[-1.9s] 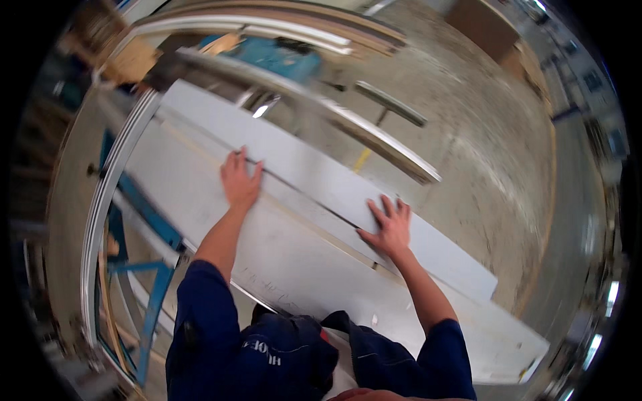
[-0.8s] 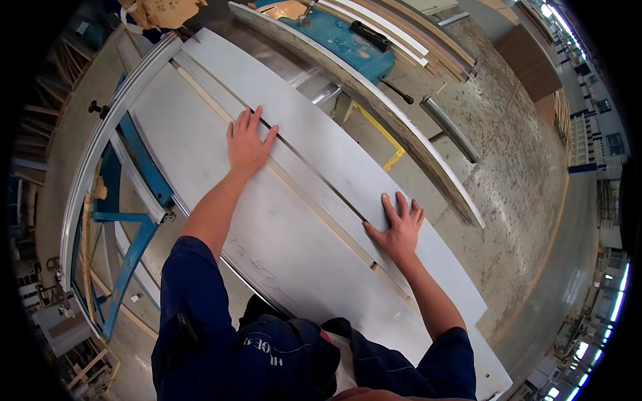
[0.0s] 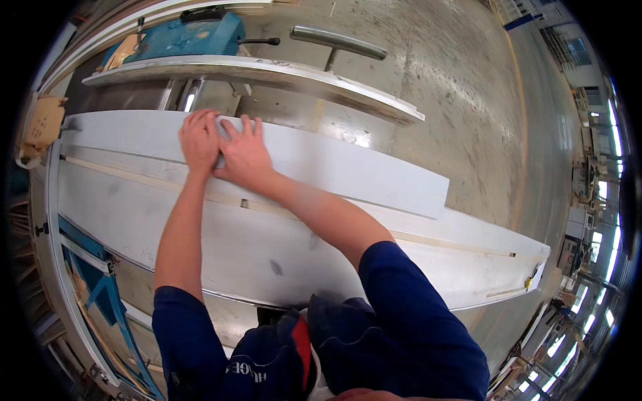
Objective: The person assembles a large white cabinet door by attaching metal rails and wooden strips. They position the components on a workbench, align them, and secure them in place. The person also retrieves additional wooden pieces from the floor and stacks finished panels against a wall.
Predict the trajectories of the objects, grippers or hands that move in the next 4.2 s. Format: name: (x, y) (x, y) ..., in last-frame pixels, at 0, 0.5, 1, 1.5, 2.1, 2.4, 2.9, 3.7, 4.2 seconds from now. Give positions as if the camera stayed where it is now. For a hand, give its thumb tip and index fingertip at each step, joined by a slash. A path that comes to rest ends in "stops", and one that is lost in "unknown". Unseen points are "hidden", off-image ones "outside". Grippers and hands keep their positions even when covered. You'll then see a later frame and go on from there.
white laminated panel: (276, 155) (203, 143) (224, 146) (205, 148) (143, 150) (129, 153) (128, 170) (120, 159) (97, 160)
sliding saw table with blue outrigger: (256, 236) (236, 230) (294, 245) (287, 251) (221, 236) (222, 234) (226, 238) (203, 235) (177, 232)
left hand: (215, 115)/(218, 114) (189, 113)/(188, 112) (270, 131)/(265, 121) (253, 130)/(251, 120) (217, 127)/(216, 117) (199, 135)/(193, 117) (182, 270)/(177, 291) (147, 257)/(148, 281) (126, 250)/(126, 276)
right hand: (220, 172)/(222, 135) (353, 202)/(349, 170) (310, 191)/(307, 158) (363, 195)/(373, 204) (334, 190)/(344, 202) (316, 188)/(327, 199) (299, 179)/(313, 188) (246, 162)/(262, 168) (208, 155)/(223, 160)

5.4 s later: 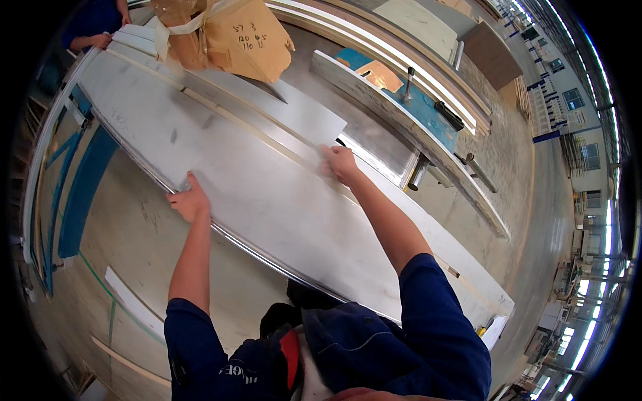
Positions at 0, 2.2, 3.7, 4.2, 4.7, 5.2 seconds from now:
white laminated panel: (256, 95) (86, 82) hidden hidden hidden hidden
sliding saw table with blue outrigger: (276, 195) (155, 138) hidden hidden hidden hidden
long plywood strip with white and tan faces: (130, 365) (130, 365) (130, 365) (130, 365) (130, 365) (227, 391)
left hand: (190, 171)/(166, 196) (269, 383)/(270, 378) outside outside (241, 393)/(237, 395) (240, 392)/(231, 397)
right hand: (320, 145)/(325, 158) (216, 219)/(194, 206) (192, 399)/(194, 397) outside outside outside

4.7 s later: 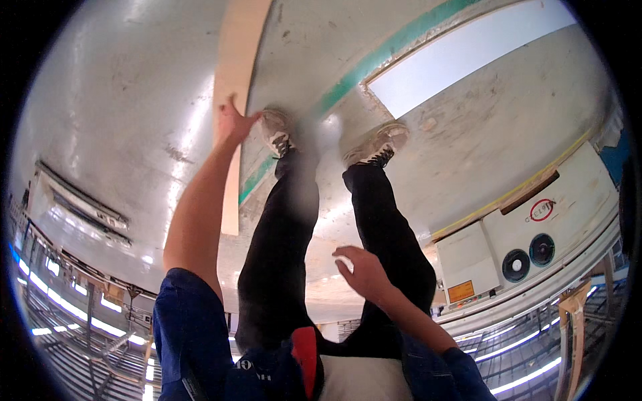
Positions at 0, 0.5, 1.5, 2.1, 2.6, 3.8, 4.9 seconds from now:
left hand: (261, 115)/(232, 94) (244, 101)/(215, 70) outside/(147, 376) unknown
right hand: (339, 263)/(338, 256) (339, 243)/(339, 234) unknown

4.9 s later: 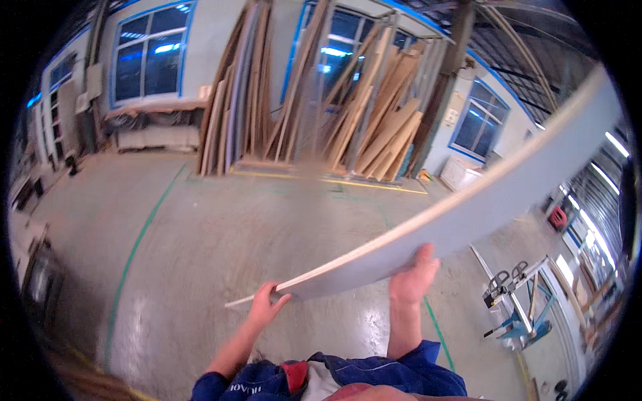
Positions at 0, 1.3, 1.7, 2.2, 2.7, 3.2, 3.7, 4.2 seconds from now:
long plywood strip with white and tan faces: (416, 246) (306, 82) (275, 84) (258, 82) (246, 85) (257, 73) (270, 62) (271, 64)
left hand: (288, 296)/(278, 289) (232, 155)/(230, 165) (221, 144)/(220, 152) (222, 130)/(221, 139) (224, 123)/(225, 130) (236, 104)/(236, 110) (254, 88)/(256, 92) (265, 77)/(266, 79)
right hand: (427, 247)/(425, 233) (283, 101)/(282, 99) (255, 100)/(258, 97) (248, 94)/(249, 91) (248, 86)/(250, 81) (254, 76)/(256, 71) (268, 64)/(273, 59) (271, 70)/(275, 65)

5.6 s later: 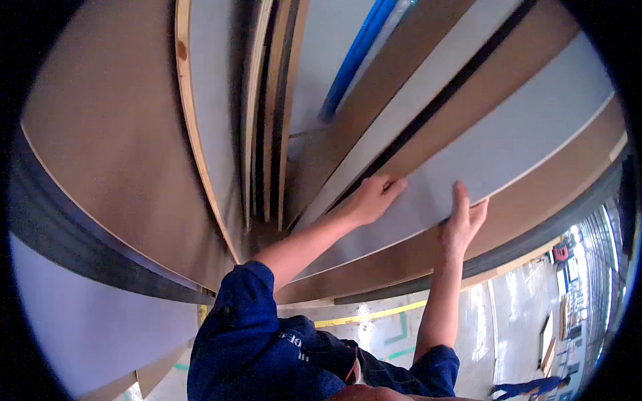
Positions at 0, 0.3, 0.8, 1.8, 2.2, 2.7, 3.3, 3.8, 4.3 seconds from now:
long plywood strip with white and tan faces: (481, 160) (476, 180) (473, 145) (451, 146) (465, 134) (511, 91) (516, 81) (515, 89) (489, 118)
dark brown plywood board: (253, 80) (253, 80) (253, 80) (253, 80) (253, 80) outside outside outside outside
left hand: (400, 180)/(393, 186) (306, 171)/(298, 158) (234, 153)/(223, 137) (201, 130)/(187, 123) (212, 132)/(187, 123) (243, 60)/(236, 32) (262, 73)/(252, 40) (263, 72)/(253, 41) (241, 55)/(232, 37)
right hand: (460, 184)/(472, 171) (464, 200)/(477, 185) (445, 180)/(460, 168) (446, 165)/(461, 157) (445, 171)/(458, 160) (431, 171)/(438, 159) (434, 167)/(445, 155) (439, 172)/(451, 160) (432, 175)/(442, 165)

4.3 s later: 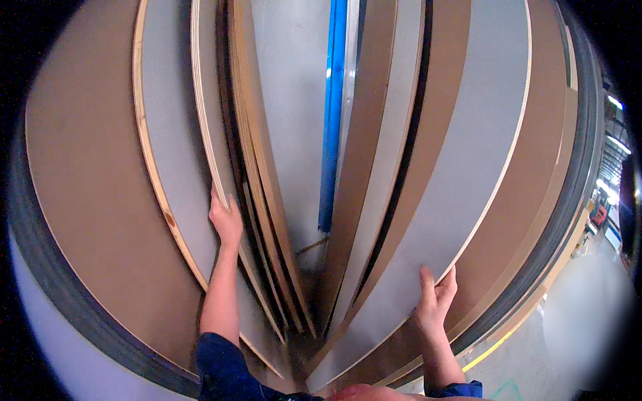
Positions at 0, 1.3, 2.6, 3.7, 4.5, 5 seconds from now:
long plywood strip with white and tan faces: (466, 180) (459, 181) (462, 201) (476, 179) (455, 213) (455, 193)
dark brown plywood board: (206, 130) (219, 142) stops
narrow pale grey board: (389, 160) (389, 160) (319, 161) (386, 152) (387, 151) (470, 178)
left hand: (229, 197)/(216, 182) (365, 222)/(356, 206) (320, 193)/(310, 181) (372, 214)/(368, 191) (375, 224)/(368, 204) (430, 251)/(423, 219)
right hand: (426, 270)/(435, 253) (424, 269)/(433, 254) (428, 271)/(437, 257) (431, 280)/(439, 267) (426, 276)/(435, 258) (426, 373)/(421, 359)

